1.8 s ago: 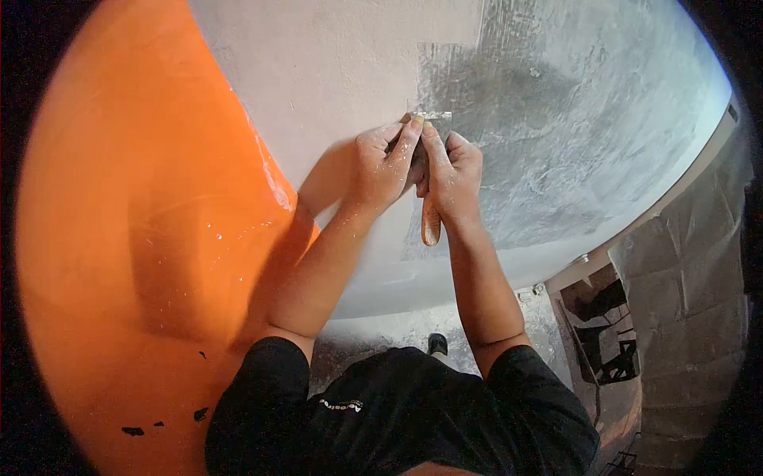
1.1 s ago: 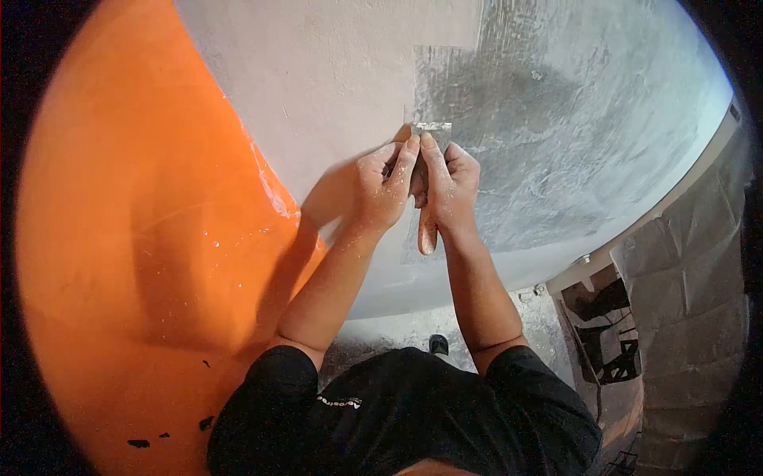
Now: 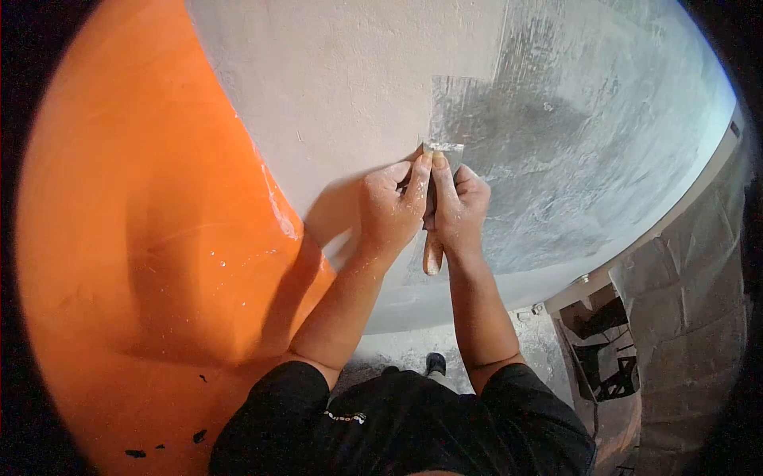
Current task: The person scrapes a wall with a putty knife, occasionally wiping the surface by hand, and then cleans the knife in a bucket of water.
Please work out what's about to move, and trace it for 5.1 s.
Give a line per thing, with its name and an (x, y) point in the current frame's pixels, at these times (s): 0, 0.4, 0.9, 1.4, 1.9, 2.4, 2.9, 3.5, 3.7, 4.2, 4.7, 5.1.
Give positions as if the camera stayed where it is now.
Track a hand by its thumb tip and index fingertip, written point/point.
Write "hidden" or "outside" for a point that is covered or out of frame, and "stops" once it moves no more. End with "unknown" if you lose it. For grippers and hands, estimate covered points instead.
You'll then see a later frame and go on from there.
putty knife with wooden handle: (438, 207) (436, 207) (437, 207) (446, 306) (516, 354) (551, 444) outside outside outside outside outside outside
left hand: (423, 161)/(423, 174) (422, 158)/(423, 178) (424, 161)/(424, 165) (444, 269)/(443, 269) (507, 290)/(506, 295) (566, 411)/(557, 418) (568, 446)/(557, 453) outside outside (530, 475)/outside stops
right hand: (437, 160)/(428, 184) (436, 159)/(426, 177) (433, 160)/(427, 183) (451, 277)/(440, 281) (521, 334)/(512, 342) (559, 429)/(550, 430) (554, 470)/(547, 469) outside outside outside outside outside

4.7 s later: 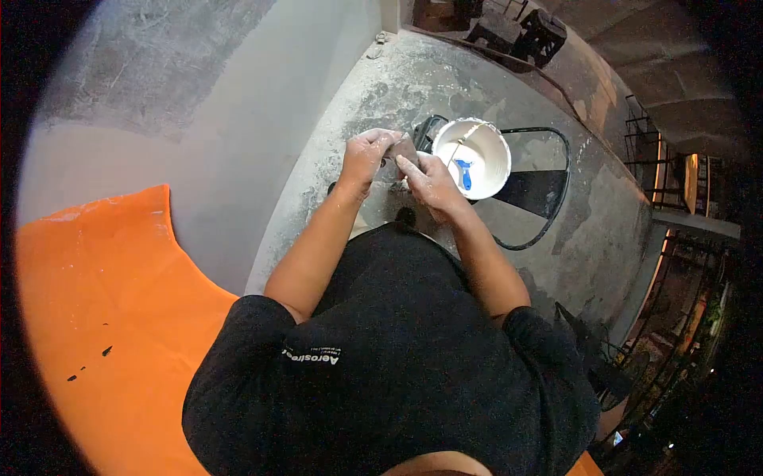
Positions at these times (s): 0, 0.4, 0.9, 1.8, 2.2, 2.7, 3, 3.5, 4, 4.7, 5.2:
putty knife with wooden handle: (416, 171) (416, 181) (429, 172) (429, 175) (425, 178) (424, 181) (429, 179) (425, 172) (428, 166) (419, 164) (411, 172)
left hand: (392, 134)/(397, 141) (401, 136)/(403, 149) (398, 136)/(408, 138) (399, 141)/(403, 147) (382, 127)/(402, 143) (397, 140)/(402, 148) (396, 149)/(404, 152) (382, 126)/(399, 139) (392, 135)/(403, 131) (390, 134)/(391, 137) (390, 129)/(391, 143)
right hand: (399, 160)/(400, 172) (396, 172)/(405, 179) (411, 158)/(410, 167) (410, 160)/(412, 171) (407, 165)/(408, 177) (406, 170)/(408, 182) (412, 167)/(415, 180) (416, 157)/(413, 165) (416, 152)/(413, 152) (403, 150)/(406, 161) (402, 158)/(404, 162)

